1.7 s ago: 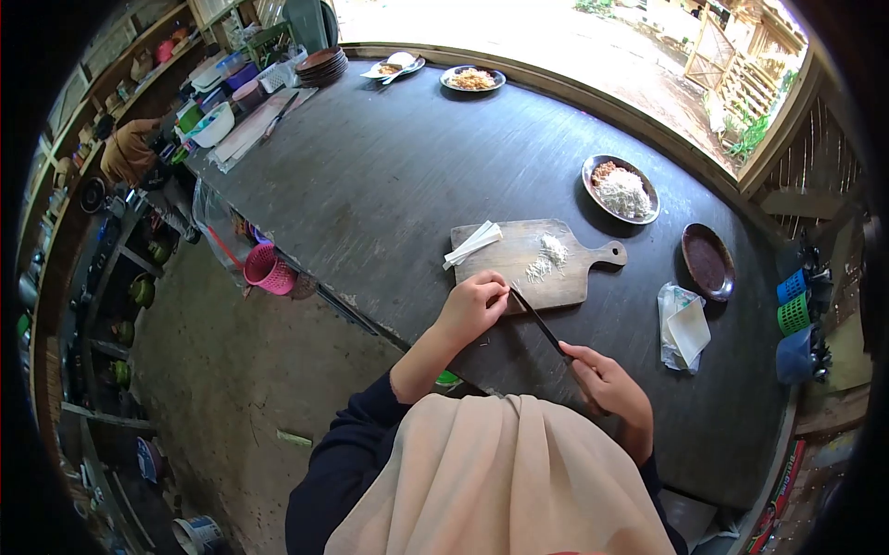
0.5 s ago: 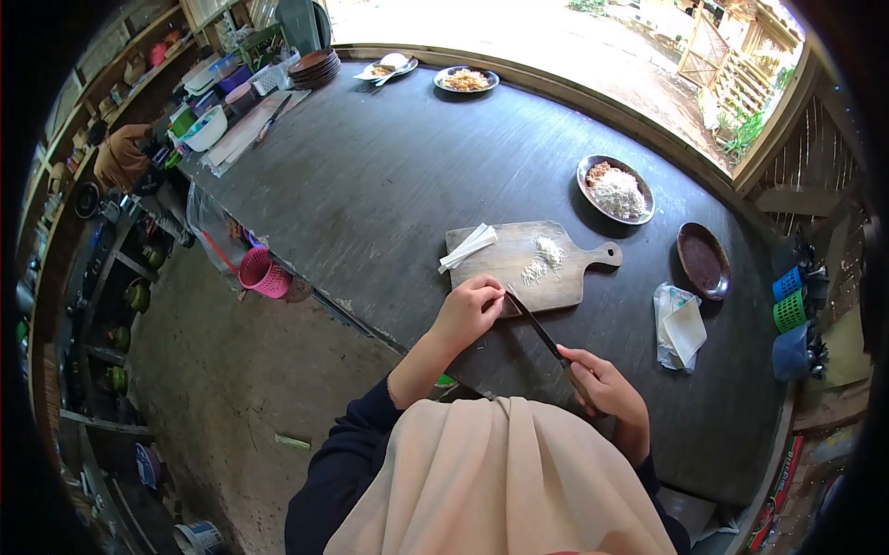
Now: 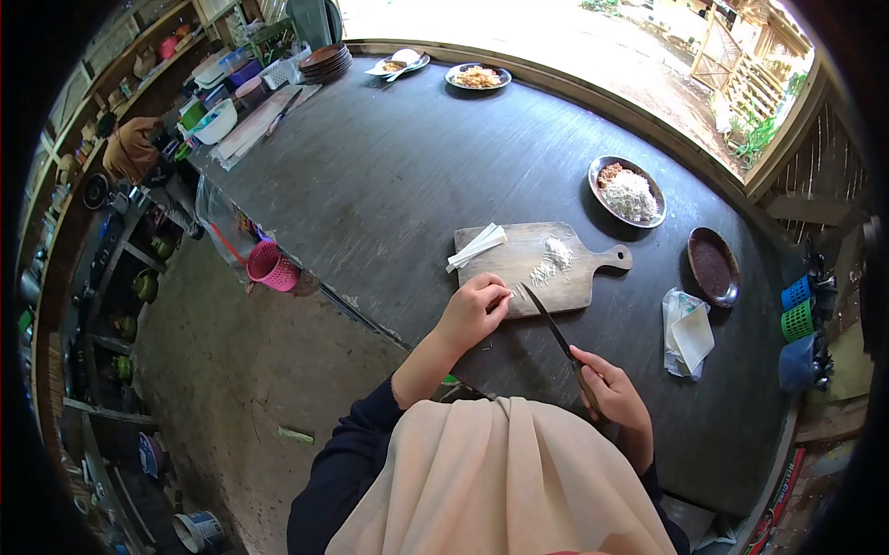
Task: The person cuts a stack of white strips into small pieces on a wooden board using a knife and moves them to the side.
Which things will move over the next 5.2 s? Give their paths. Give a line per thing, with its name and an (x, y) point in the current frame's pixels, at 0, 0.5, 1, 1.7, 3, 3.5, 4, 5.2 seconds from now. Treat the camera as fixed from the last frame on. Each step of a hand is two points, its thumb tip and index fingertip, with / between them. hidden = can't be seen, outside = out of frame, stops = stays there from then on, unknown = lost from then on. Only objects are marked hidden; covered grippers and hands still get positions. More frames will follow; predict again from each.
dark-bladed kitchen knife: (564, 344) (557, 346) (552, 348) (545, 340) (556, 341) (555, 339) (559, 342) (561, 336)
left hand: (507, 300)/(507, 294) (507, 302)/(508, 295) (507, 302)/(506, 296) (507, 302)/(508, 296) (509, 320)/(511, 297) stops

